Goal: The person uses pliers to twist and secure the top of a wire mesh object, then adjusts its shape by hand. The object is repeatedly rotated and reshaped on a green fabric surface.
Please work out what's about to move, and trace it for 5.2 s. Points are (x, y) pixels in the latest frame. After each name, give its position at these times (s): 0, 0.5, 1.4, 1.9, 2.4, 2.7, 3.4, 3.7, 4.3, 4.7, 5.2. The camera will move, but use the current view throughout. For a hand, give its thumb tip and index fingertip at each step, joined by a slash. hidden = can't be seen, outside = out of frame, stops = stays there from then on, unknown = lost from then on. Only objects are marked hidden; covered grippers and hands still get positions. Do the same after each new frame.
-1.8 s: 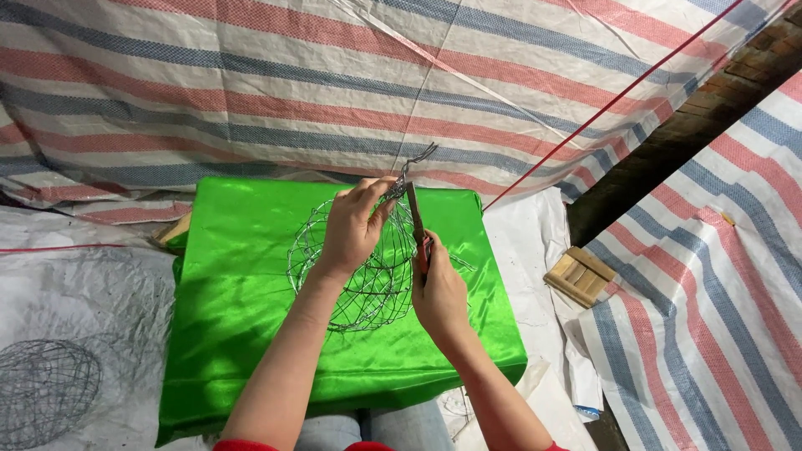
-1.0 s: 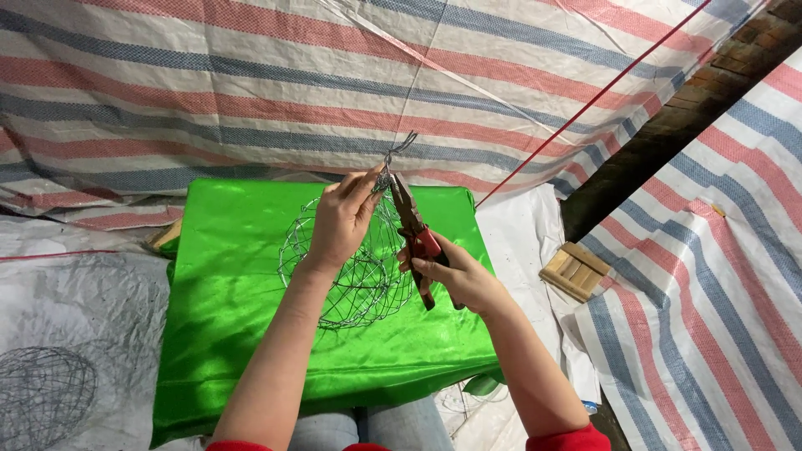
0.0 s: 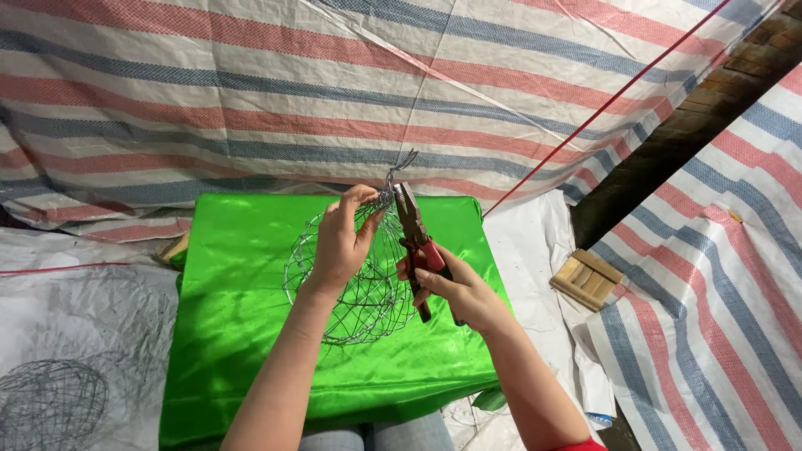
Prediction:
wire mesh cage: (352, 272) (352, 274) (353, 273) (355, 273) (360, 273) (360, 274) (364, 273) (365, 273) (368, 272) stops
red and black pliers: (417, 243) (414, 239) (430, 228) (433, 200) (434, 205) (449, 208) (432, 228) (432, 232) (437, 209) (426, 205) (419, 214)
left hand: (384, 210)/(374, 189) (386, 211)/(381, 197) (383, 211)/(376, 192) (386, 215)/(378, 188) (401, 224)/(385, 203) (398, 224)/(384, 201) (397, 223)/(384, 203) (397, 221)/(384, 202) (397, 221)/(388, 203) (398, 223)/(392, 207) (402, 224)/(394, 208)
right hand: (416, 271)/(411, 241) (408, 273)/(414, 246) (433, 254)/(442, 211) (456, 230)/(440, 176) (463, 238)/(439, 183) (470, 236)/(455, 184) (441, 251)/(429, 207) (440, 248)/(425, 211) (447, 227)/(431, 186) (451, 222)/(424, 176) (441, 224)/(419, 185)

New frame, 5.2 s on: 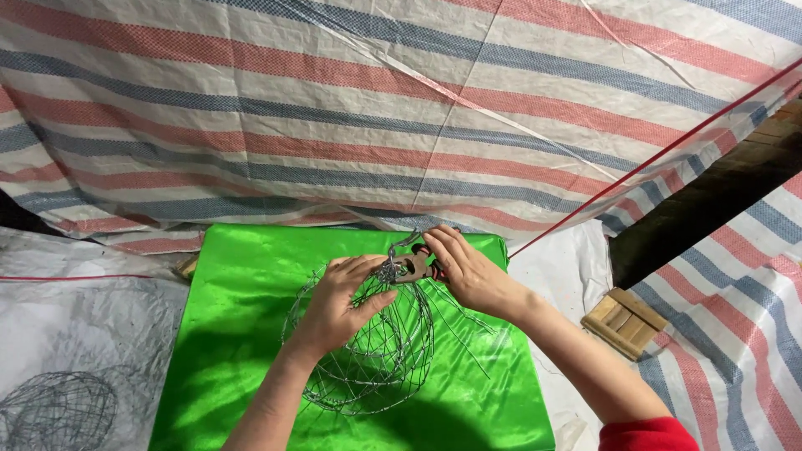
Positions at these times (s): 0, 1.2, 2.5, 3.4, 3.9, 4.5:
wire mesh cage: (361, 338) (356, 342) (345, 338) stops
red and black pliers: (426, 262) (435, 297) (444, 306) (426, 322) (432, 307) (419, 331)
left hand: (399, 290)/(394, 264) (398, 295)/(392, 262) (391, 287)/(384, 253) (401, 306)/(384, 251) stops
right hand: (451, 272)/(427, 233) (441, 322)/(425, 279) (444, 344)/(440, 316) (427, 351)/(410, 339) (436, 331)/(435, 314) (419, 371)/(402, 346)

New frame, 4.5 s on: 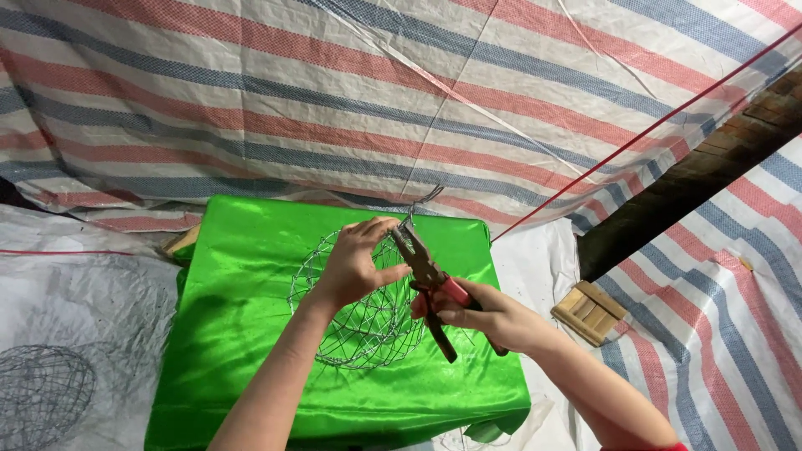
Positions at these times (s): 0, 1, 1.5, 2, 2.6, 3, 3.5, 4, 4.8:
red and black pliers: (436, 283) (441, 280) (444, 272) (439, 284) (419, 303) (408, 301) (411, 300) (438, 305) (444, 308)
left hand: (414, 267)/(402, 223) (417, 263)/(398, 222) (418, 266)/(403, 223) (417, 267)/(402, 222) (395, 269)/(396, 220) (389, 269)/(395, 220) (395, 271)/(395, 224) (412, 275)/(395, 225) (397, 254)/(404, 229)
right hand: (437, 317)/(419, 298) (450, 302)/(430, 283) (446, 296)/(452, 287) (447, 306)/(439, 289) (439, 338)/(398, 299) (429, 341)/(386, 297) (431, 338)/(392, 292) (451, 345)/(415, 303) (462, 343)/(427, 308)

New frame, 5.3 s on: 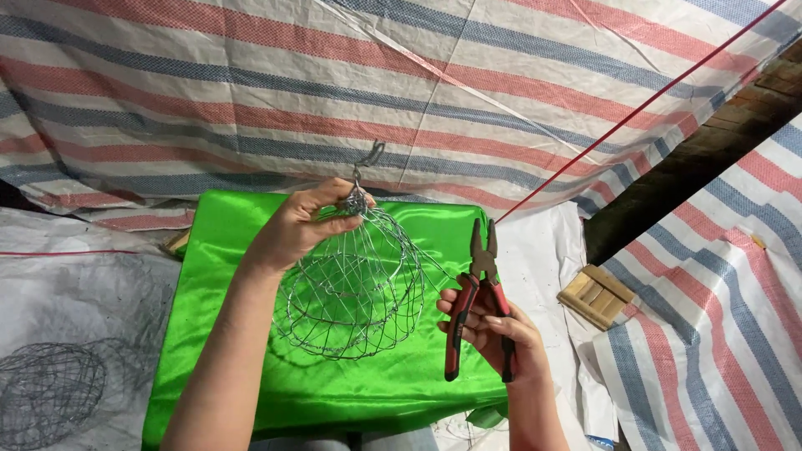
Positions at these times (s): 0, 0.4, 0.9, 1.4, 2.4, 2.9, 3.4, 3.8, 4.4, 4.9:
wire mesh cage: (350, 279) (349, 275) (347, 274) (351, 272) (355, 292) (350, 293) (348, 293) (346, 293) (337, 305) (342, 302)
red and black pliers: (482, 287) (483, 287) (482, 293) (476, 298) (401, 298) (408, 286) (420, 277) (409, 282) (404, 298) (410, 305)
left hand: (360, 227)/(371, 206) (342, 221)/(346, 196) (352, 220)/(354, 201) (357, 212)/(351, 189) (364, 249)/(368, 213) (362, 247)/(365, 218) (369, 247)/(370, 217) (369, 243)/(371, 216) (341, 255)/(369, 229) (351, 260)/(358, 215)
right hand: (492, 325)/(464, 283) (491, 317)/(468, 282) (489, 318)/(469, 287) (482, 324)/(462, 292) (423, 331)/(381, 299) (420, 317)/(397, 292) (432, 307)/(413, 285) (431, 307)/(395, 285) (432, 326)/(392, 302) (434, 332)/(401, 309)

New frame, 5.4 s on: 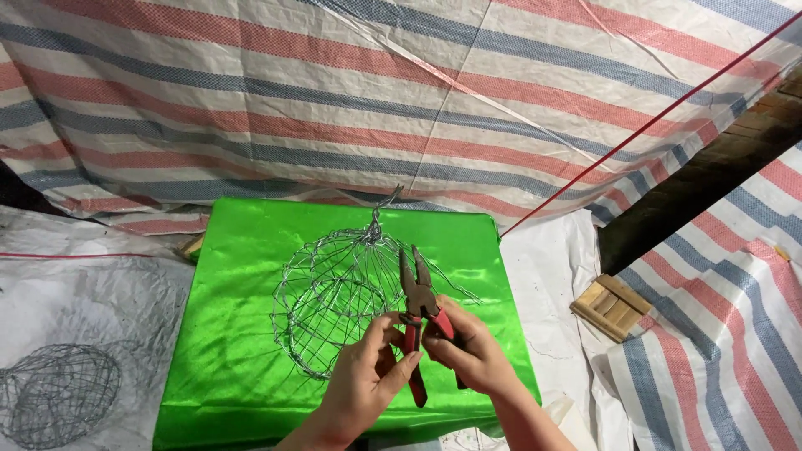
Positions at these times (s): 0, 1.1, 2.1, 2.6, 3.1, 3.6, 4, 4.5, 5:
red and black pliers: (424, 318) (427, 313) (382, 309) (374, 304) (380, 306) (376, 306) (376, 306) (381, 311) (386, 309)
left hand: (417, 364)/(406, 318) (404, 340)/(390, 302) (339, 251)/(341, 225) (357, 244)/(367, 228) (352, 250)/(363, 227) (358, 257)/(359, 229) (361, 267)/(361, 231) stops
right hand: (428, 346)/(415, 326) (429, 392)/(406, 328) (434, 393)/(367, 340) (405, 387)/(363, 308) (426, 384)/(375, 302) (429, 379)/(372, 302) (432, 382)/(373, 315) (429, 382)/(369, 331) (424, 390)/(366, 334)

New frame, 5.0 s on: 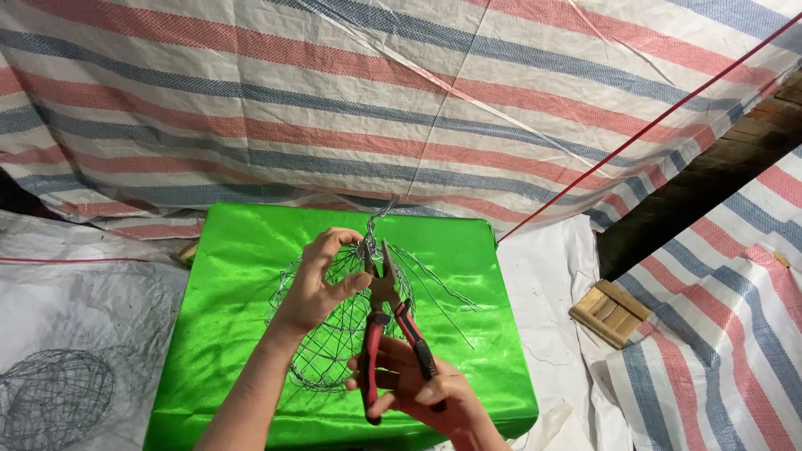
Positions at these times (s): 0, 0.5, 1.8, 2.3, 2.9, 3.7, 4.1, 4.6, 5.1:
wire mesh cage: (338, 317) (340, 311) (332, 314) (326, 317) (326, 316) (349, 310) (338, 301) (346, 290) (337, 297)
red and black pliers: (388, 316) (418, 315) (395, 304) (398, 298) (409, 295) (447, 331) (443, 344) (452, 352) (452, 352)
left hand: (367, 274)/(368, 242) (356, 243)/(367, 232) (347, 267)/(367, 230) (336, 254)/(364, 233) (340, 255)/(364, 231) (367, 254)/(368, 232) (313, 241)/(316, 217) (325, 224)/(319, 210) (353, 243)/(347, 221)
right hand: (427, 400)/(368, 340) (433, 375)/(408, 330) (415, 360)/(390, 316) (407, 322)/(414, 281) (430, 324)/(424, 282) (454, 356)/(462, 330) (443, 360)/(458, 334) (411, 333)/(433, 294) (354, 344)/(401, 275)

